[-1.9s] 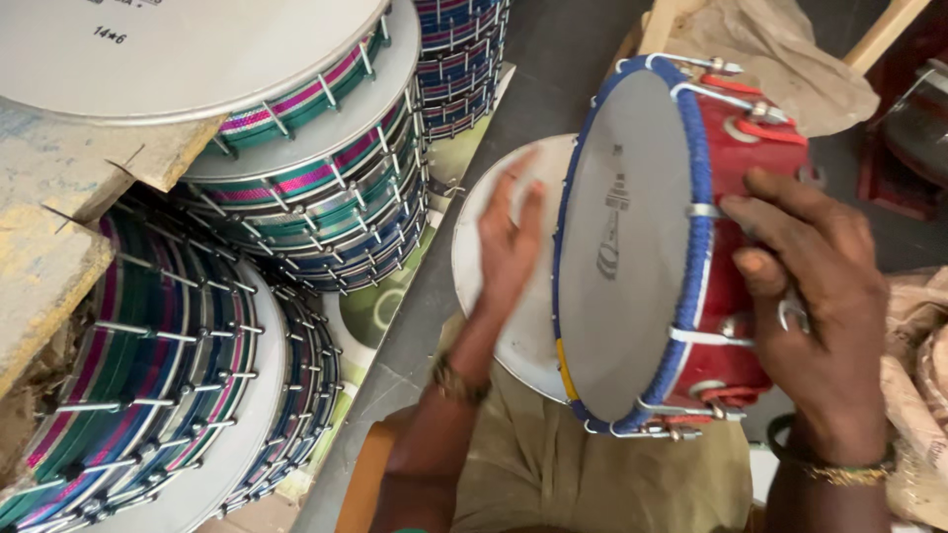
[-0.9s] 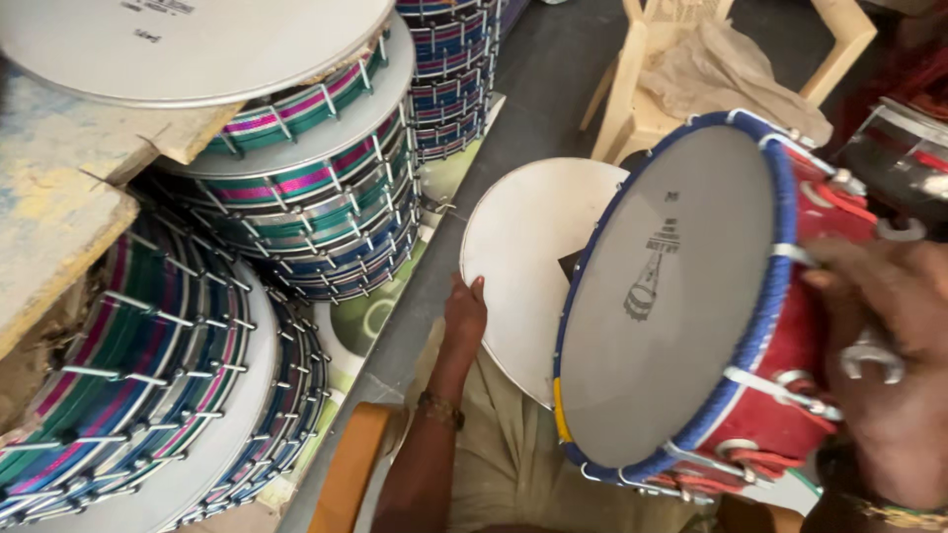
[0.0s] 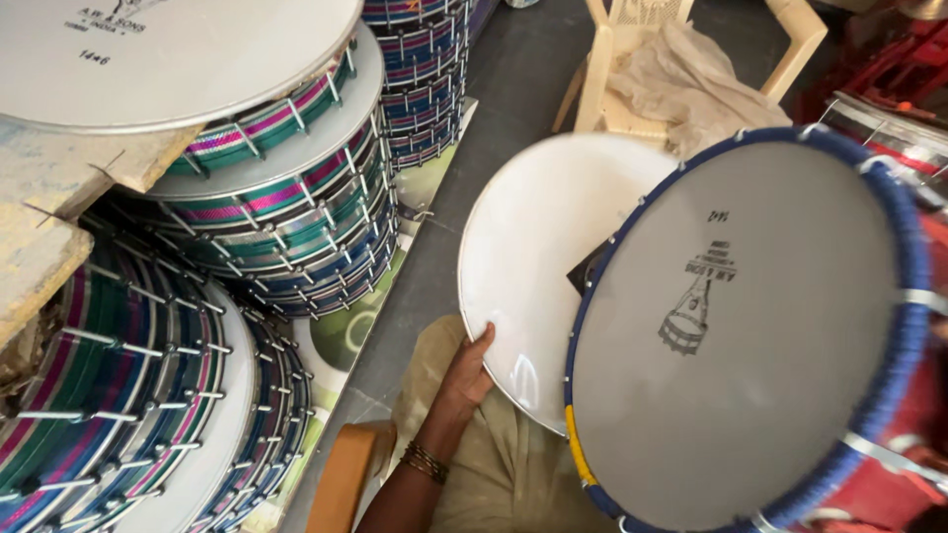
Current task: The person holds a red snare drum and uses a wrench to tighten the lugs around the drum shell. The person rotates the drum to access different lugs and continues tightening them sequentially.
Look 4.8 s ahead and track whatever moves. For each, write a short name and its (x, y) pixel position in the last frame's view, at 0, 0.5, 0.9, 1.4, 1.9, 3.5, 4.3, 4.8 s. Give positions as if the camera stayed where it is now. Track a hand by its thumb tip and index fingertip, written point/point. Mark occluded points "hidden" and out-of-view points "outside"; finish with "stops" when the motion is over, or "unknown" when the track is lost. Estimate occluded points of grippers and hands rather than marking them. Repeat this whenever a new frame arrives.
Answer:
red snare drum with blue rim: (763, 338) (681, 327) (644, 268) (641, 282) (628, 269) (634, 240) (638, 247) (641, 260)
steel open-ended wrench: (898, 296) (871, 249) (763, 222) (717, 263) (801, 339) (749, 413) (746, 399) (795, 399)
loose white drumhead: (600, 289) (563, 319) (566, 327) (582, 306) stops
left hand: (491, 324)/(500, 315) (455, 315)/(441, 313) (448, 302)/(412, 288) (640, 313)/(626, 206) (588, 281)/(604, 189) (603, 198)/(617, 132) (606, 215)/(621, 143) (602, 253)/(625, 177)
right hand: (880, 299)/(863, 290) (806, 227)/(807, 221) (714, 215)/(711, 195) (649, 257)/(650, 221) (843, 340)/(757, 333) (731, 420)/(728, 428) (782, 382)/(790, 364) (846, 377)/(833, 358)

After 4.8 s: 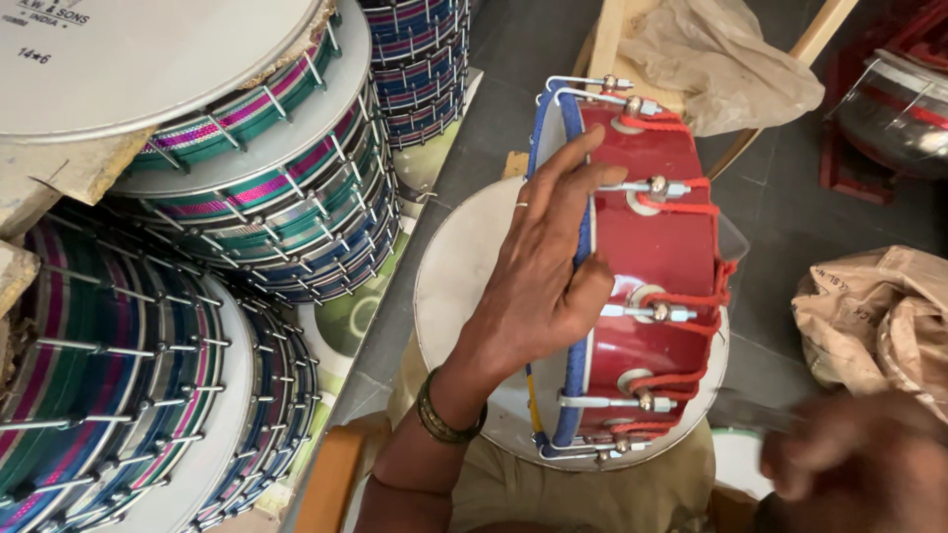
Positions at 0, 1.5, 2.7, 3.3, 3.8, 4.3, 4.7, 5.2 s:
red snare drum with blue rim: (628, 272) (629, 296) (630, 294) (637, 300) stops
steel open-ended wrench: (800, 429) (783, 355) (782, 439) (753, 475) (794, 448) (773, 384) (795, 487) (768, 371)
left hand: (586, 263)/(609, 179) (597, 346)/(628, 253) (612, 345)/(610, 250) (618, 353)/(626, 259) (612, 360)/(623, 267) (632, 367)/(631, 276) (612, 359)/(621, 267) (618, 363)/(622, 272)
right hand: (860, 409)/(845, 384) (795, 325)/(800, 284) (790, 400)/(792, 384) (757, 476)/(762, 442) (794, 395)/(788, 361) (784, 352)/(785, 322) (752, 458)/(768, 451) (802, 347)/(811, 317)

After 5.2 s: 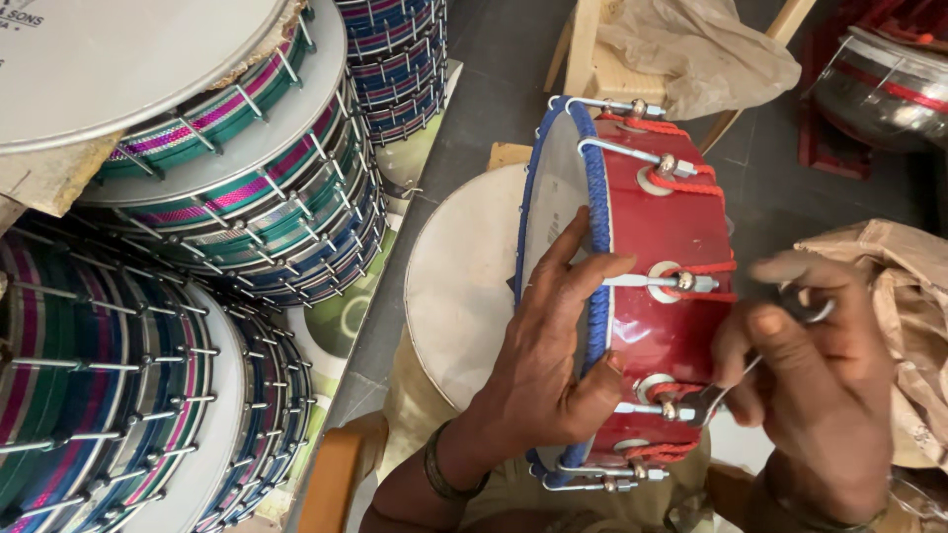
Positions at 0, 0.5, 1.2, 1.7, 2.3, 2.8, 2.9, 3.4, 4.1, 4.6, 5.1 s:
red snare drum with blue rim: (628, 293) (631, 295) (630, 291) (626, 300) (630, 302) (628, 307) (630, 306) (624, 310) (630, 309) (638, 315) (634, 303)
steel open-ended wrench: (760, 355) (779, 445) (748, 452) (844, 418) (775, 250) (786, 374) (803, 326) (816, 393) (821, 338) (776, 280) (794, 381)
left hand: (611, 355)/(611, 262) (609, 350)/(611, 256) (607, 345)/(602, 256) (619, 362)/(613, 274) (617, 388)/(622, 303) (606, 390)/(616, 302) (608, 386)/(614, 299) (608, 387)/(590, 276) (600, 391)/(585, 273) (600, 394)/(601, 282) (594, 383)/(581, 297)
right hand: (792, 330)/(801, 300) (785, 424)/(801, 395) (765, 457)/(758, 446) (831, 398)/(862, 354) (817, 198)/(824, 166) (838, 370)/(792, 373) (853, 305)/(801, 318) (798, 414)/(795, 395) (917, 307)/(846, 335) (799, 234)/(809, 197) (837, 350)/(884, 319)

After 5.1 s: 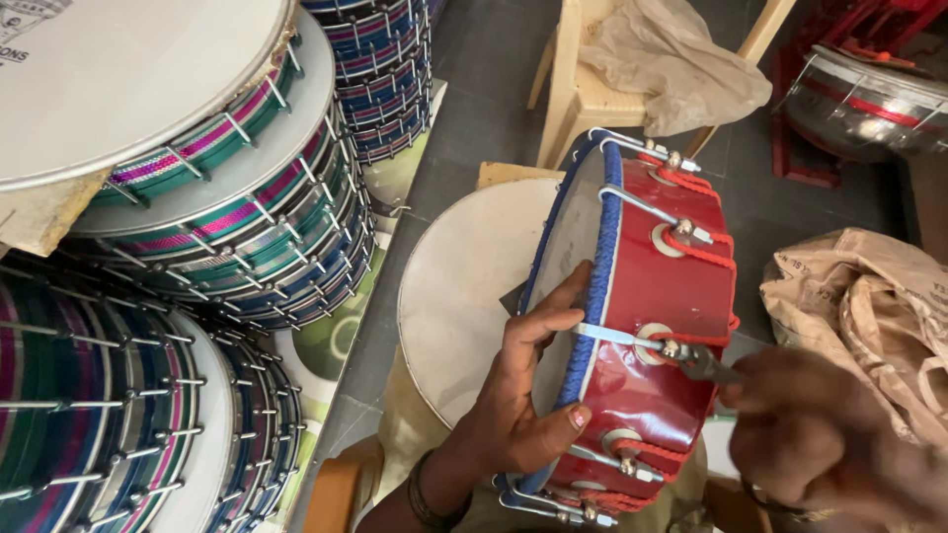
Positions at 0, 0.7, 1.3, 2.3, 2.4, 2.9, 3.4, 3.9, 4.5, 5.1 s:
red snare drum with blue rim: (622, 326) (625, 330) (627, 330) (627, 333) (628, 335) (629, 331) (629, 342) (637, 370) (655, 377) (593, 359)
steel open-ended wrench: (778, 403) (767, 409) (799, 411) (788, 362) (785, 319) (777, 395) (786, 333) (834, 410) (844, 432) (859, 303)
left hand: (586, 406)/(570, 321) (589, 409)/(571, 331) (589, 409)/(574, 327) (588, 402)/(577, 320) (590, 405)/(577, 321) (589, 404)/(579, 322) (586, 408)/(575, 325) (642, 274)/(671, 191) (659, 393)/(684, 337) (522, 308)/(545, 263)
right hand: (817, 371)/(860, 342) (776, 403)/(788, 413) (825, 390)/(812, 403) (828, 341)/(849, 305) (805, 281)/(835, 248) (811, 380)/(852, 351) (799, 302)/(854, 278) (886, 397)/(896, 368) (876, 444)/(837, 432) (892, 274)/(909, 263)

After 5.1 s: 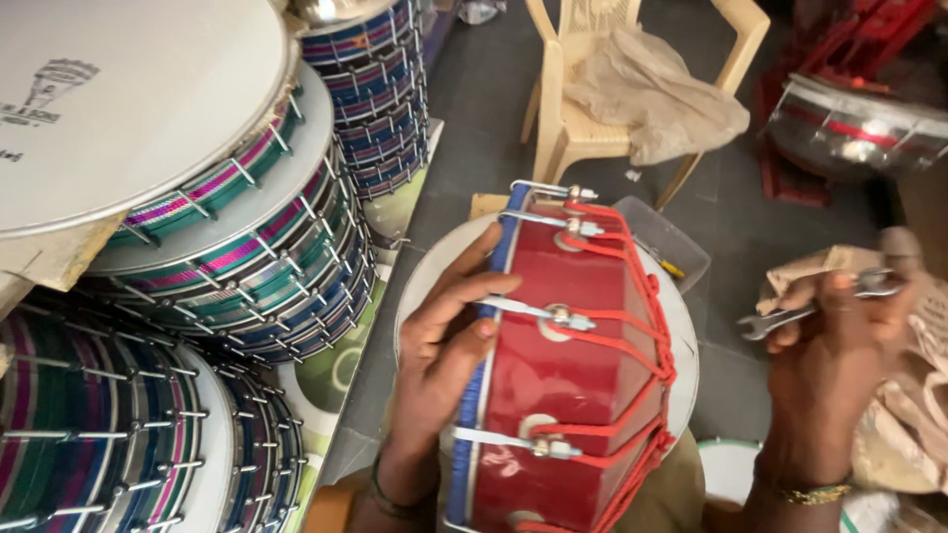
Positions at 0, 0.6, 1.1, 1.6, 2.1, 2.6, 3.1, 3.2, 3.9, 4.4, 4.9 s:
red snare drum with blue rim: (563, 370) (531, 365) (557, 339) (595, 326) (604, 290) (627, 300) (642, 310) (645, 310) (612, 296) (605, 288) (603, 293)
steel open-ended wrench: (818, 305) hidden hidden hidden hidden hidden (795, 338) (776, 332) (721, 293) (718, 304) (700, 393)
left hand: (495, 326)/(515, 284) (411, 332)/(435, 281) (416, 353)/(428, 308) (426, 432)/(447, 358) (499, 416)/(524, 377) (576, 386)/(596, 359) (601, 361)/(630, 325) (604, 352)/(632, 314) (677, 192)/(662, 148) (689, 159)/(654, 138) (672, 143)/(651, 139)
right hand: (843, 276)/(859, 265) (663, 332)/(645, 333) (607, 350)/(591, 353) (476, 373)/(465, 383) (490, 347)/(480, 357) (669, 290)/(653, 290) (786, 323)/(759, 302) (758, 322)/(736, 299) (700, 278)/(681, 264) (701, 288)/(684, 265) (694, 385)/(678, 369)

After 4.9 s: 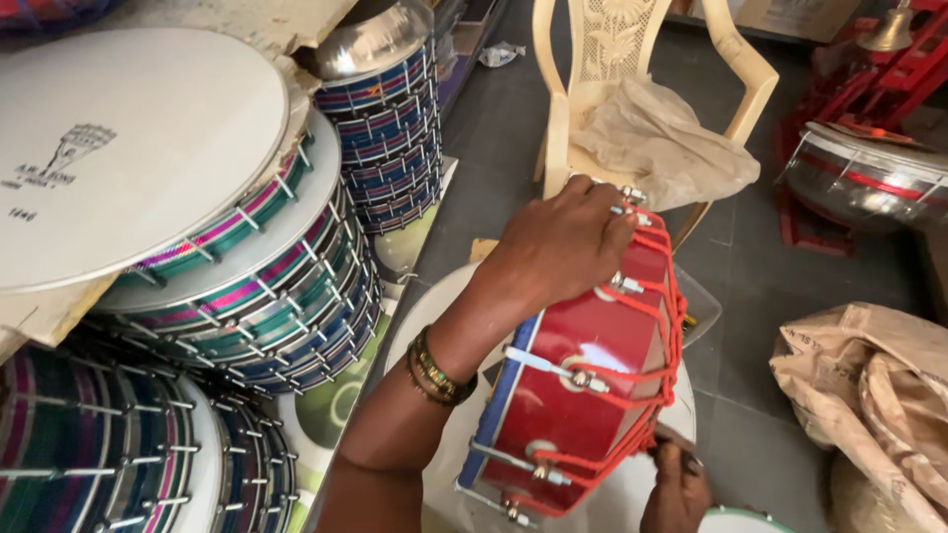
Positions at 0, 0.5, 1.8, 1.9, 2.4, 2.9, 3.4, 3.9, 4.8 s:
red snare drum with blue rim: (575, 352) (558, 352) (561, 342) (557, 342) (555, 343) (560, 351) (560, 357) (562, 372) (574, 359)
steel open-ended wrench: (681, 456) (667, 452) (657, 405) (655, 404) (653, 405) (656, 412) (658, 412) (733, 424) (702, 477)
left hand: (627, 217)/(612, 208) (609, 223)/(611, 203) (583, 252)/(593, 230) (582, 250)/(592, 229) (577, 253)/(590, 229) (585, 249)/(598, 228) (588, 234)/(602, 220) (598, 253)/(607, 233) (613, 255)/(605, 230)
right hand: (675, 447)/(660, 428) (661, 393)/(640, 385) (650, 395)/(630, 391) (649, 396)/(629, 392) (646, 393)/(628, 393) (651, 400)/(633, 397) (657, 400)/(635, 403) (742, 403)/(766, 386) (748, 490)/(794, 484)

